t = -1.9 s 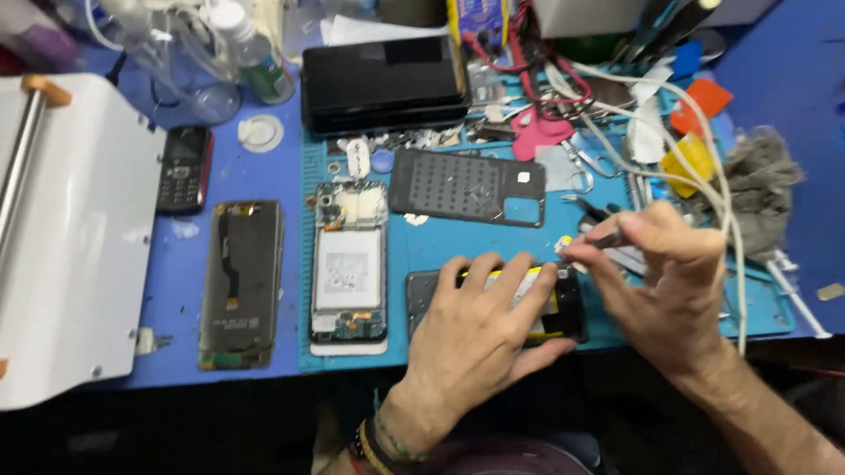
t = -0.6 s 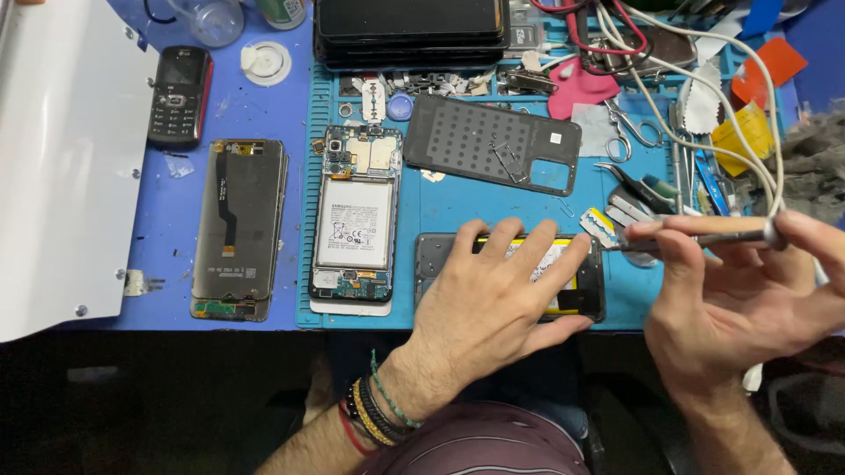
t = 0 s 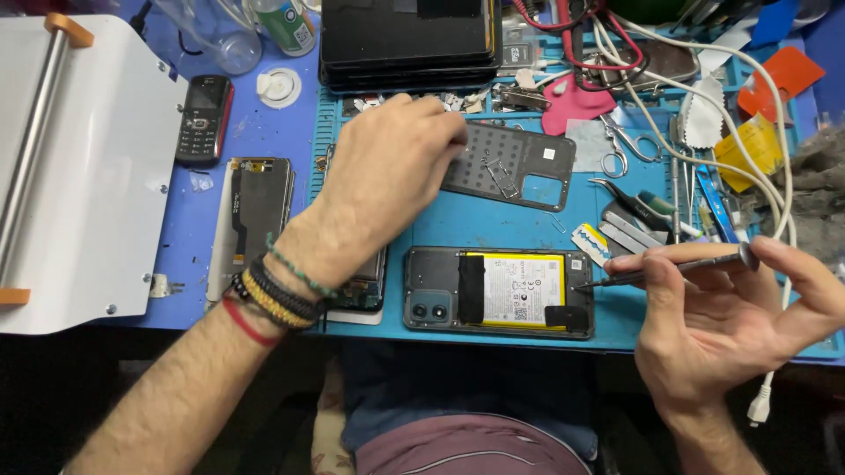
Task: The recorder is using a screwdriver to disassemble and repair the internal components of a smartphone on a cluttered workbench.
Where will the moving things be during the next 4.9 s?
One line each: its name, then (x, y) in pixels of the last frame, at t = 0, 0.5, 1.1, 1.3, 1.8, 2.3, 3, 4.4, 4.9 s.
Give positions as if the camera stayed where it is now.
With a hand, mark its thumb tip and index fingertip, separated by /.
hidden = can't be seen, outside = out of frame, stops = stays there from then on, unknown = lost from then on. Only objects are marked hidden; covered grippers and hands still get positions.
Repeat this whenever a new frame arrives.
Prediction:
precision screwdriver with silver cap: (671, 270) (665, 271) (708, 292) (698, 293) (722, 280) (730, 268) (695, 264) (641, 286) (632, 297)
left hand: (454, 149)/(449, 144) (464, 142)/(454, 138) (563, 276)/(558, 275) (568, 287)/(569, 290) (574, 293)/(576, 296) (578, 291)/(578, 289) (578, 289)/(577, 275) (595, 316)/(575, 306) (593, 323)/(578, 303)
right hand: (655, 256)/(754, 248) (648, 263)/(748, 252) (686, 285)/(824, 282) (683, 290)/(844, 278) (730, 265)/outside (742, 260)/outside (669, 255)/(832, 245) (615, 284)/(690, 253) (620, 291)/(660, 272)

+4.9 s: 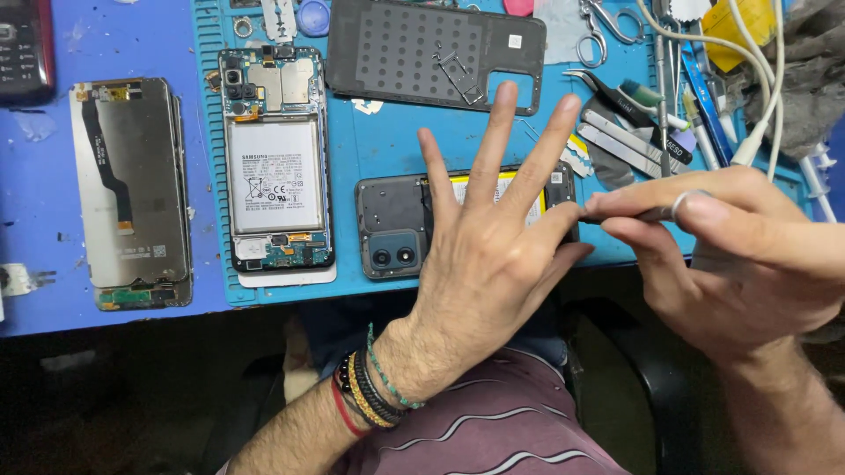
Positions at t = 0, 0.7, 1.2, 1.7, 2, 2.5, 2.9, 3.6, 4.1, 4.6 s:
precision screwdriver with silver cap: (640, 214) (654, 210) (644, 195) (653, 217) (656, 211) (649, 210) (652, 208) (646, 211) (720, 187) (715, 167)
left hand: (584, 244)/(568, 222) (576, 263)/(560, 161) (575, 261)/(558, 160) (574, 260)/(555, 158) (573, 260)/(558, 160) (582, 265)/(573, 160) (582, 268)/(577, 163) (584, 267)/(577, 164) (581, 269)/(574, 162) (413, 50)/(407, 9)
right hand: (622, 206)/(685, 183) (635, 210)/(701, 192) (624, 202)/(719, 165) (606, 214)/(679, 199) (620, 206)/(706, 185) (616, 237)/(705, 190) (606, 230)/(709, 181) (615, 228)/(709, 175) (666, 186)/outside (670, 165)/(835, 149)

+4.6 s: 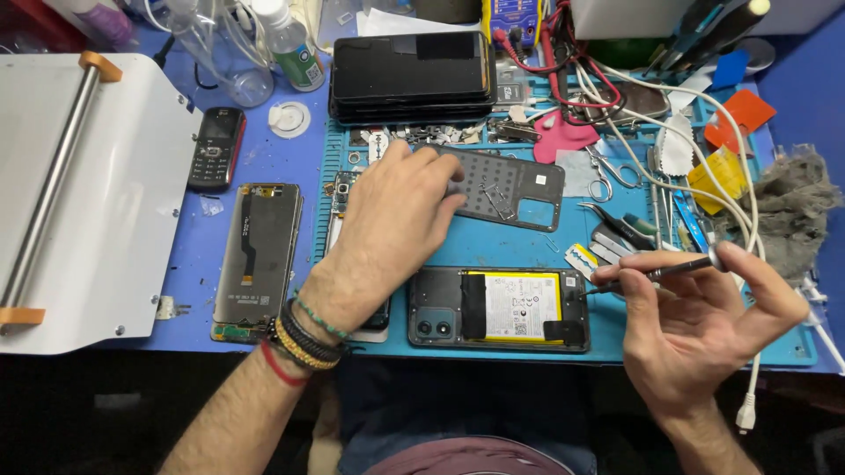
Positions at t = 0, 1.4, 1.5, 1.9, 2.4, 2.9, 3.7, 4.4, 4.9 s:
precision screwdriver with silver cap: (654, 274) (666, 273) (648, 283) (636, 299) (621, 299) (609, 278) (627, 313) (597, 315) (604, 319)
left hand: (454, 197)/(452, 176) (553, 300)/(548, 293) (554, 307)/(558, 292) (561, 310)/(559, 300) (557, 302)/(553, 296) (556, 307)/(555, 294) (576, 346)/(568, 317) (574, 355)/(567, 314) (567, 342)/(564, 293)
right hand: (629, 275)/(715, 261) (638, 277)/(743, 256) (622, 288)/(724, 266) (606, 303)/(709, 300) (582, 309)/(688, 302) (592, 301)/(677, 268) (607, 310)/(681, 290) (593, 336)/(632, 307) (582, 340)/(624, 303)

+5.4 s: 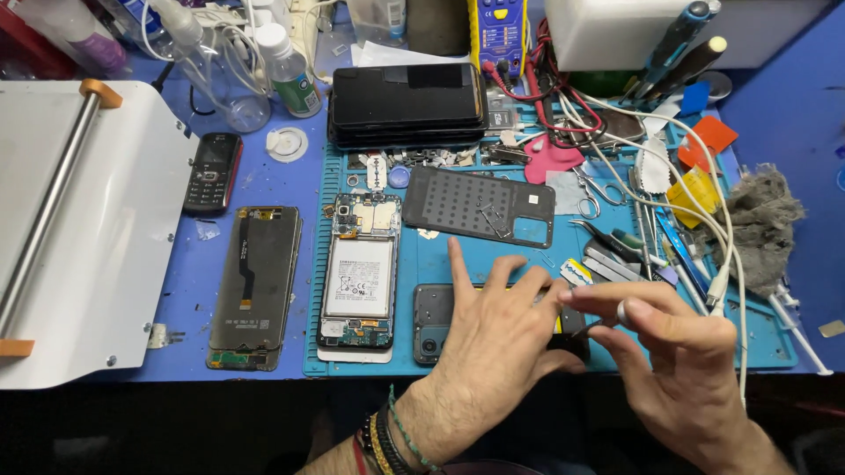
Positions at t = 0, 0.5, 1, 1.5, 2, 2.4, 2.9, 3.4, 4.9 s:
precision screwdriver with silver cap: (601, 323) (618, 326) (602, 332) (602, 336) (606, 342) (610, 333) (615, 328) (673, 303) (671, 319)
left hand: (575, 364)/(559, 293) (578, 364)/(557, 298) (578, 361)/(557, 300) (572, 362)/(557, 292) (574, 361)/(555, 293) (582, 364)/(558, 293) (580, 358)/(564, 285) (478, 202)/(479, 204) (582, 334)/(591, 323)
right hand: (595, 347)/(629, 308) (597, 352)/(642, 303) (596, 358)/(628, 320) (596, 360)/(637, 326) (597, 361)/(629, 322) (589, 351)/(632, 309) (595, 341)/(661, 309) (656, 298)/(745, 291) (650, 320)/(743, 306)

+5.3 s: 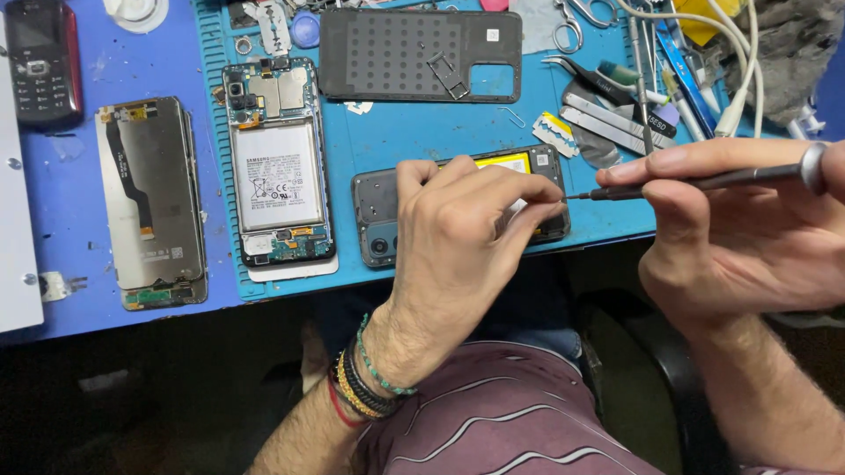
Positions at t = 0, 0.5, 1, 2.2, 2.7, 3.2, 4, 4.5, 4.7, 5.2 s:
precision screwdriver with silver cap: (693, 182) (651, 205) (641, 220) (629, 230) (612, 220) (621, 236) (612, 229) (623, 233) (615, 234) (622, 227)
left hand: (554, 209)/(552, 207) (556, 207)/(551, 202) (567, 239)/(555, 225) (548, 246)/(531, 159) (537, 251)/(536, 153) (490, 257)/(486, 158) stops
right hand: (654, 173)/(683, 161) (605, 211)/(681, 184) (608, 216)/(647, 217) (609, 227)/(664, 201) (604, 220)/(622, 208) (580, 241)/(621, 230) (598, 234)/(616, 216) (603, 230)/(629, 219) (589, 242)/(652, 202) (587, 229)/(655, 197)

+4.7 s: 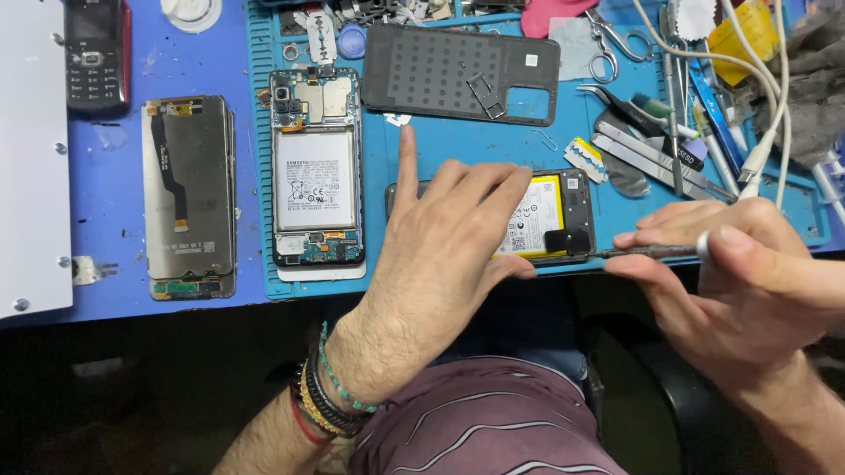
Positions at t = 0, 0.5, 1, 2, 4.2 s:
precision screwdriver with silver cap: (652, 251) (660, 243) (738, 218) (694, 174) hidden
left hand: (523, 270)/(527, 170) (525, 266)/(531, 169) (541, 270)/(528, 158) (455, 15)/outside (508, 195)/(515, 176)
right hand: (621, 256)/(697, 221) (621, 242)/(701, 217) (688, 215)/(774, 203) (656, 185)/(802, 152) unknown

